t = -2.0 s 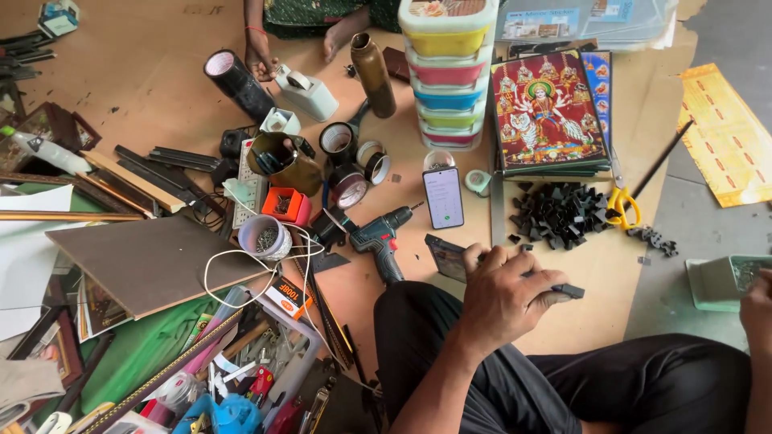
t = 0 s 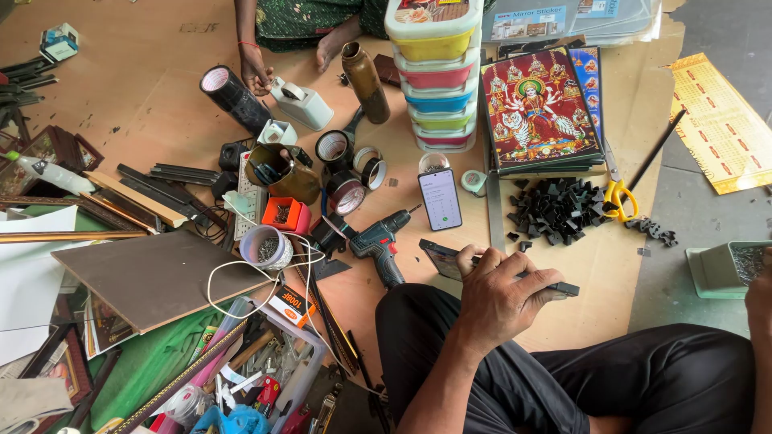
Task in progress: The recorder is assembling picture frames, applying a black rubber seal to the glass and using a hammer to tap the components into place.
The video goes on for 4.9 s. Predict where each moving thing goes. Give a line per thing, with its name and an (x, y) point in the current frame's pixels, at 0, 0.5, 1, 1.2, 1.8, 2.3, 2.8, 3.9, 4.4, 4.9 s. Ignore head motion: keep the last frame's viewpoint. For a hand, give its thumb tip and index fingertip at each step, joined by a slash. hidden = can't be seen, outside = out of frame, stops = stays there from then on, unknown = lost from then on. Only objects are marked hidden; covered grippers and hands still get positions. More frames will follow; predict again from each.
black-edged picture frame: (495, 270) (499, 275) (501, 279) (494, 270) (506, 271) (506, 281) (503, 273) stops
left hand: (560, 295)/(561, 278) (562, 301)/(564, 285) (566, 317)/(561, 292) (583, 325)/(545, 285) (591, 313)/(572, 281) (599, 317)/(572, 291) (597, 312)/(573, 288) (591, 309)/(570, 283) (593, 314)/(572, 292) (596, 314)/(565, 290)

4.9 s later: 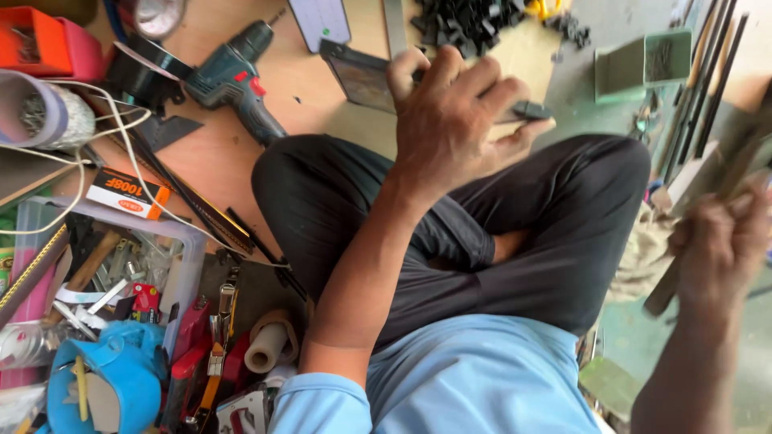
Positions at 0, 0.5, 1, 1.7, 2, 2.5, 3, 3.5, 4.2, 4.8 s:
black-edged picture frame: (432, 89) (431, 89) (421, 89) (439, 79) (497, 54) (573, 40) (568, 40) (550, 45) (555, 43) (565, 49)
hammer: (721, 193) (654, 134) hidden hidden hidden hidden hidden hidden hidden hidden
left hand: (549, 123)/(515, 98) (543, 128)/(518, 91) (527, 127)/(503, 92) (518, 127)/(523, 67) (501, 68)/(483, 43) (452, 79)/(453, 53) (455, 76)/(454, 49) (450, 57)/(448, 42) (452, 61)/(453, 47) (465, 74)/(466, 61)
right hand: (696, 210)/(709, 200) (711, 216)/(721, 193) unknown

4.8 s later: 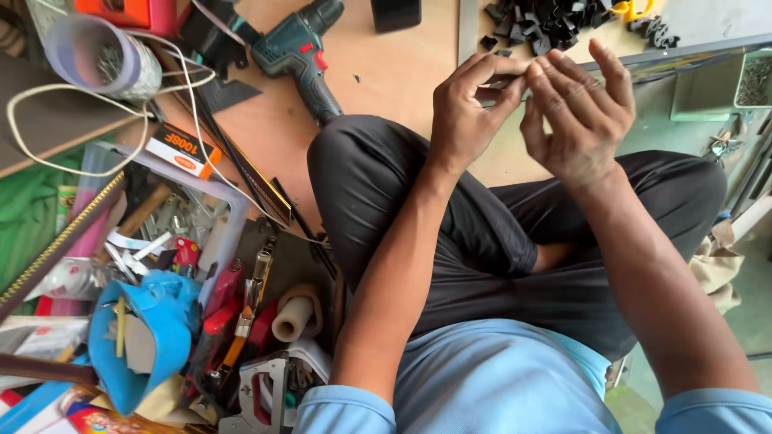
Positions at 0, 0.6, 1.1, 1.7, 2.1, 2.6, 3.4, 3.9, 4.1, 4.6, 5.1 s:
black-edged picture frame: (639, 65) (655, 72) (653, 59) (585, 87) (602, 77) (583, 83) (657, 78) (490, 100) (477, 79) (467, 84) (441, 75)
hammer: hidden hidden (726, 226) (715, 141) (601, 107) (676, 112) hidden hidden hidden hidden hidden
small black plastic corner clip: hidden hidden hidden hidden hidden hidden hidden hidden hidden (573, 45) (573, 64)
left hand: (524, 80)/(527, 67) (528, 77)/(526, 72) (522, 70)/(519, 66) (528, 83)/(524, 76) (521, 81)/(521, 74) (520, 87)/(513, 68) (556, 97)/(552, 79) (449, 75)/(457, 64) (505, 82)/(507, 74) (587, 131)/(550, 108) (576, 118)/(545, 88)
right hand: (532, 89)/(527, 67) outside (717, 234)/(729, 222) (666, 163)/(680, 138) (660, 150)/(672, 108) (623, 159)/(619, 115) (676, 252)/(696, 245) (744, 89)/(725, 73) (566, 57)/(577, 39) (564, 57)/(572, 51) (578, 64)/(578, 43)

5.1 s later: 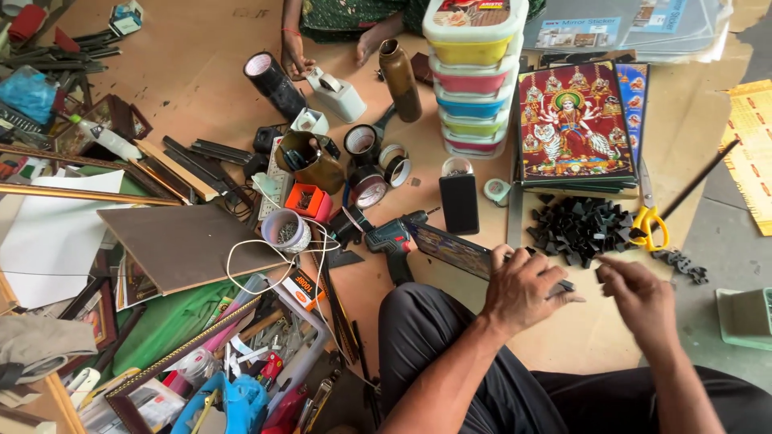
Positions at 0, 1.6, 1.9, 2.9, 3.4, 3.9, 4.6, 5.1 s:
black-edged picture frame: (482, 259) (483, 259) (485, 259) (484, 261) (490, 260) (487, 259) (494, 258) (501, 254)
small black plastic corner clip: (601, 272) (563, 279) (562, 279) (568, 284) (571, 282) (570, 287) (581, 285) (585, 289)
left hand: (585, 306)/(561, 280) (572, 286)/(566, 269) (567, 284)/(562, 271) (563, 288)/(568, 275) (553, 283)/(565, 272) (559, 285)/(568, 278) (560, 287)/(575, 276) (587, 294)/(575, 265)
right hand: (604, 273)/(604, 258) (579, 290)/(576, 271) (578, 291)/(570, 272) outside unknown

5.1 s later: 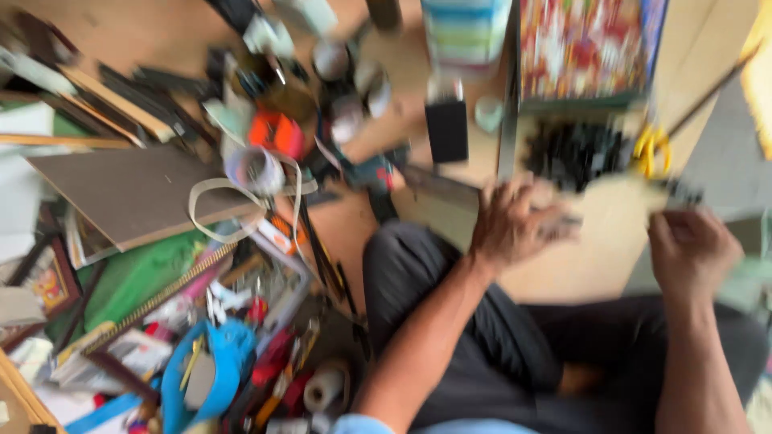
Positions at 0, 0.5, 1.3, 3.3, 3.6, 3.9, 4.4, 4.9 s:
black-edged picture frame: (485, 203) (481, 210) (476, 201) (481, 190) (493, 217) (490, 215) (476, 200) (488, 207)
hammer: hidden hidden hidden hidden (682, 287) (682, 269) hidden hidden
small black plastic corner clip: (571, 235) (576, 240) (568, 226) hidden (589, 243) (584, 239) (564, 215) (575, 229)
left hand: (574, 240)/(562, 210) (588, 244)/(565, 223) (580, 240)/(567, 219) (578, 224)/(563, 200) (594, 250)/(573, 225) (593, 242)/(571, 220) (568, 227)/(551, 202) (565, 226)/(561, 222)
right hand: (665, 225)/(665, 222) (589, 235)/(592, 239) (578, 231)/(581, 226) outside (699, 337)/(709, 317) (709, 321)/(689, 293) unknown

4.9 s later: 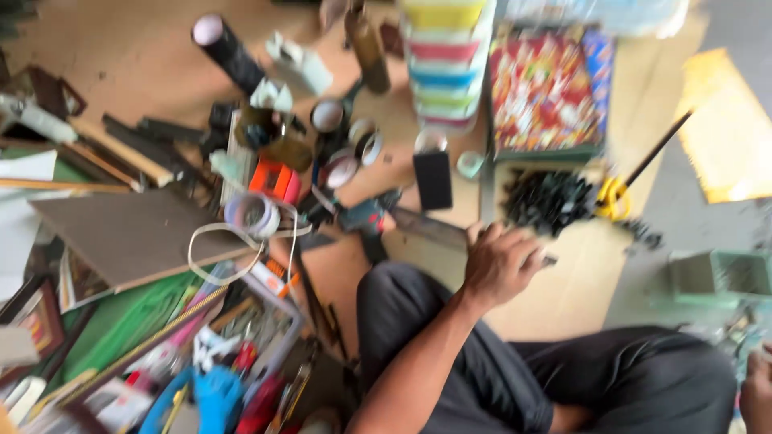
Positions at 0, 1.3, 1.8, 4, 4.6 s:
black-edged picture frame: (470, 237) (509, 237) (568, 239) (586, 253) (601, 259)
left hand: (540, 256)/(537, 252) (513, 241)/(506, 230) (510, 233)/(508, 230) (522, 242)/(521, 242) (531, 247)/(530, 245)
right hand: (755, 355)/(757, 353) (762, 292)/(766, 296) (766, 281)/(759, 283) unknown

